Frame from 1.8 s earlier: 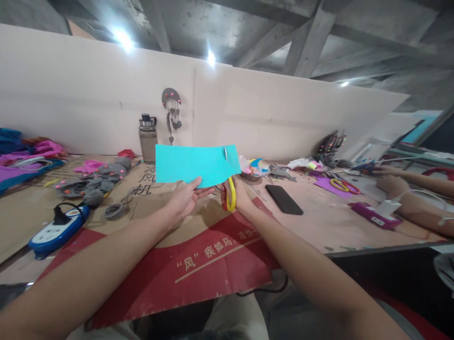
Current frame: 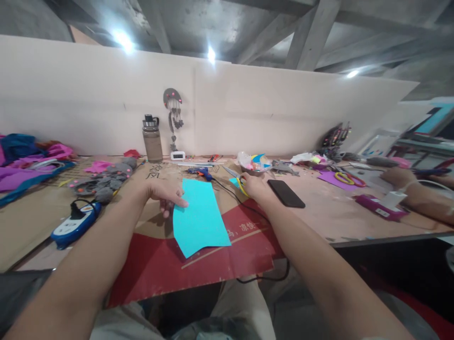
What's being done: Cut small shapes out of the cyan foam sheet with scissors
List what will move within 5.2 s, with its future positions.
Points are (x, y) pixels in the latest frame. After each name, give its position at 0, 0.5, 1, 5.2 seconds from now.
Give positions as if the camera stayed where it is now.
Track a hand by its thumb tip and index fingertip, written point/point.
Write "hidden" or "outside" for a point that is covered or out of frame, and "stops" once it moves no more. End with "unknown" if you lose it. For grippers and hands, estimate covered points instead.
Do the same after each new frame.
yellow and red handled scissors: (240, 181) (244, 181) (233, 167) hidden
small cyan foam piece: (234, 181) (240, 184) (226, 168) (182, 150)
left hand: (185, 209)/(180, 204) (186, 179)/(185, 181) (208, 175)/(207, 177) (185, 158)/(180, 159)
right hand: (244, 183)/(241, 179) (248, 184)/(246, 178) (233, 173)/(231, 161) unknown

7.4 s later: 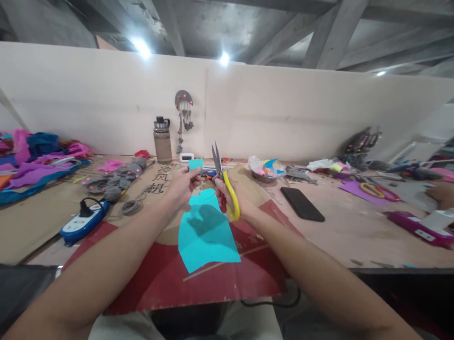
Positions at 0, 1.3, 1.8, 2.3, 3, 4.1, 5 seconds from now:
yellow and red handled scissors: (224, 179) (243, 176) (232, 181) (220, 186) (219, 185) (218, 185) hidden
small cyan foam piece: (196, 165) (222, 179) (219, 185) (201, 166) stops
left hand: (203, 169)/(198, 168) (215, 183)/(212, 176) (224, 182)/(218, 184) (207, 165)/(203, 164) (208, 167)/(203, 166) stops
right hand: (211, 179)/(214, 188) (225, 173)/(226, 170) unknown

